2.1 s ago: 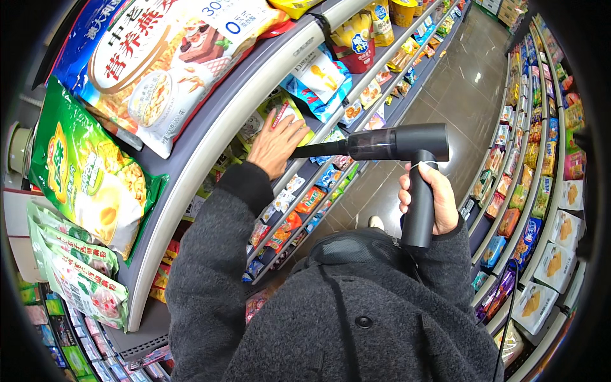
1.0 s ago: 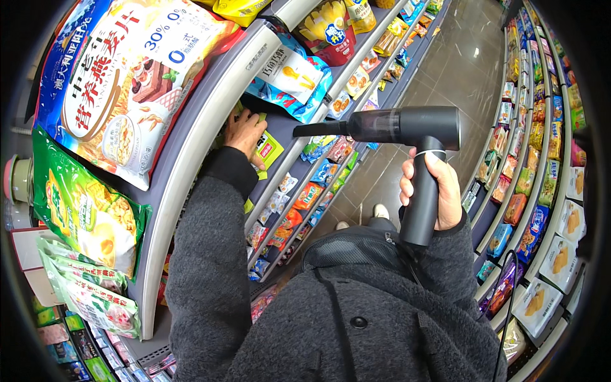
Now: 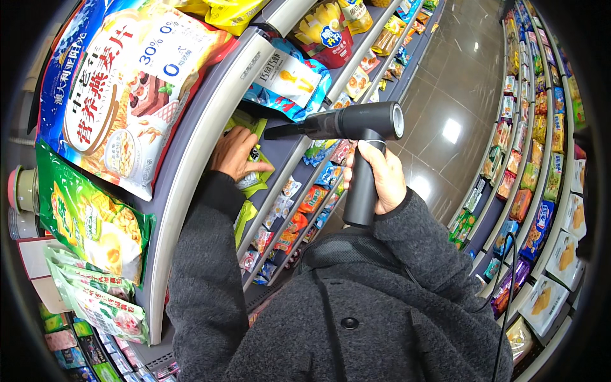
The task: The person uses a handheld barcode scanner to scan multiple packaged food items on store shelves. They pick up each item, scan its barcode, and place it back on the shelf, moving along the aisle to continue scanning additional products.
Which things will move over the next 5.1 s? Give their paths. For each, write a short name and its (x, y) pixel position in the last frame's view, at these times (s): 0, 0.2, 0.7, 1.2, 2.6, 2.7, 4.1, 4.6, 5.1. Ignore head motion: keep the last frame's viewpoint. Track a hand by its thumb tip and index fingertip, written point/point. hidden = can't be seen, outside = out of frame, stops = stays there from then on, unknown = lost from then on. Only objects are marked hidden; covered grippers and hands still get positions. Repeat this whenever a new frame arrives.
black handheld vacuum-style device: (359, 122) (376, 128) (375, 133) (345, 129) (296, 134) (301, 135) (381, 168) (386, 163) (396, 152)
lime green seaweed snack bag: (250, 162) (263, 155) (256, 167) (253, 174) (236, 207) (238, 204) (279, 167) stops
bunch of blue snack bags: (288, 82) (288, 82) (288, 82) (288, 82) (288, 82) (288, 82) (290, 79) (289, 79) (256, 100)
left hand: (266, 163)/(252, 146) (263, 128)/(258, 122) (244, 136)/(239, 139) (242, 139)/(238, 143) (237, 147)/(235, 149) (237, 146)/(235, 148) (255, 85)/(245, 89) (252, 78)/(245, 77) (217, 95)/(209, 87)
right hand: (363, 142)/(357, 147) (378, 150)/(370, 154) (376, 156)/(368, 160) (337, 158)/(337, 158) (274, 155)/(279, 150) (281, 157)/(287, 152) (365, 200)/(365, 188) (374, 195)/(372, 187) (383, 182)/(379, 175)

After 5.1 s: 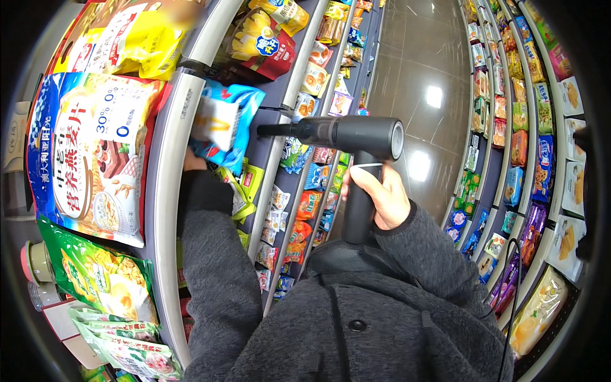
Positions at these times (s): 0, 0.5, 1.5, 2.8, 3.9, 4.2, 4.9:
black handheld vacuum-style device: (360, 136) (323, 100) (296, 86) (400, 93) (363, 119) (363, 123) (324, 140)
lime green seaweed snack bag: (241, 190) (241, 190) (241, 190) (241, 190) (217, 196) (221, 178) (231, 179)
bunch of blue snack bags: (222, 124) (201, 173) (235, 208) (237, 115) (227, 133) stops
left hand: (189, 129)/(180, 124) (166, 185)/(164, 180) (204, 215)/(215, 206) (202, 129)/(198, 136) (225, 202)/(237, 200) (221, 184)/(228, 180) (252, 235)/(248, 231)
right hand: (353, 170)/(351, 164) (311, 122)/(312, 126) (284, 105)/(287, 108) (408, 124)/(397, 118) (388, 153)/(372, 144) (389, 159)/(373, 149) (350, 167)/(343, 160)

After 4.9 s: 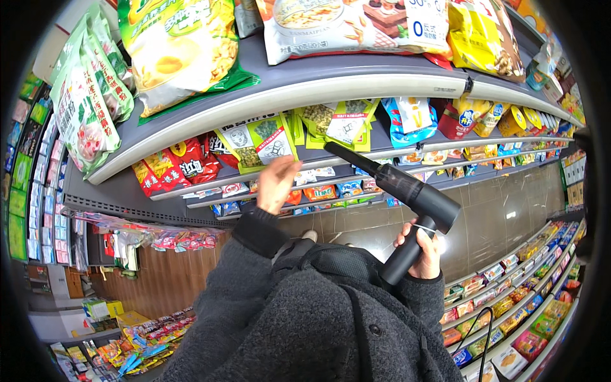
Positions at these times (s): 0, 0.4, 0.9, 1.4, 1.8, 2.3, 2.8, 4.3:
black handheld vacuum-style device: (427, 201) (409, 180) (424, 192) (431, 193) (422, 186) (420, 190) (409, 189) (413, 220)
lime green seaweed snack bag: (339, 122) (339, 122) (364, 118) (374, 122) stops
lime green seaweed snack bag: (260, 141) (260, 141) (260, 141) (260, 141) (246, 141) (224, 160) (210, 167) (261, 133)
left hand: (294, 166)/(291, 158) (313, 154)/(303, 142) (346, 109)/(331, 106) (343, 142)/(323, 123) (291, 134)/(267, 131) (232, 171)/(232, 165) (220, 182)/(220, 174) (269, 251)/(267, 243)
right hand: (420, 232)/(415, 220) (404, 213)/(401, 202) (411, 225)/(411, 212) (421, 222)/(417, 211) (424, 217)/(414, 205) (425, 224)/(412, 210) (416, 225)/(403, 210) (418, 244)/(413, 238)

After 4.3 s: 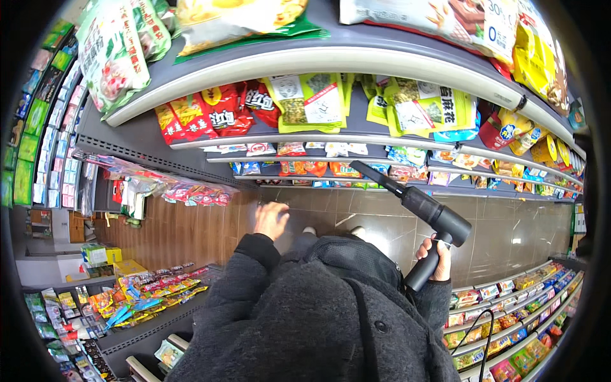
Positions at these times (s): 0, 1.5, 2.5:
black handheld vacuum-style device: (439, 218) (357, 237) (339, 206)
left hand: (287, 218)/(287, 210) (285, 161)/(303, 150) (279, 140)/(287, 135)
right hand: (439, 243)/(434, 236) (343, 249)/(342, 244) (320, 211)/(324, 210)

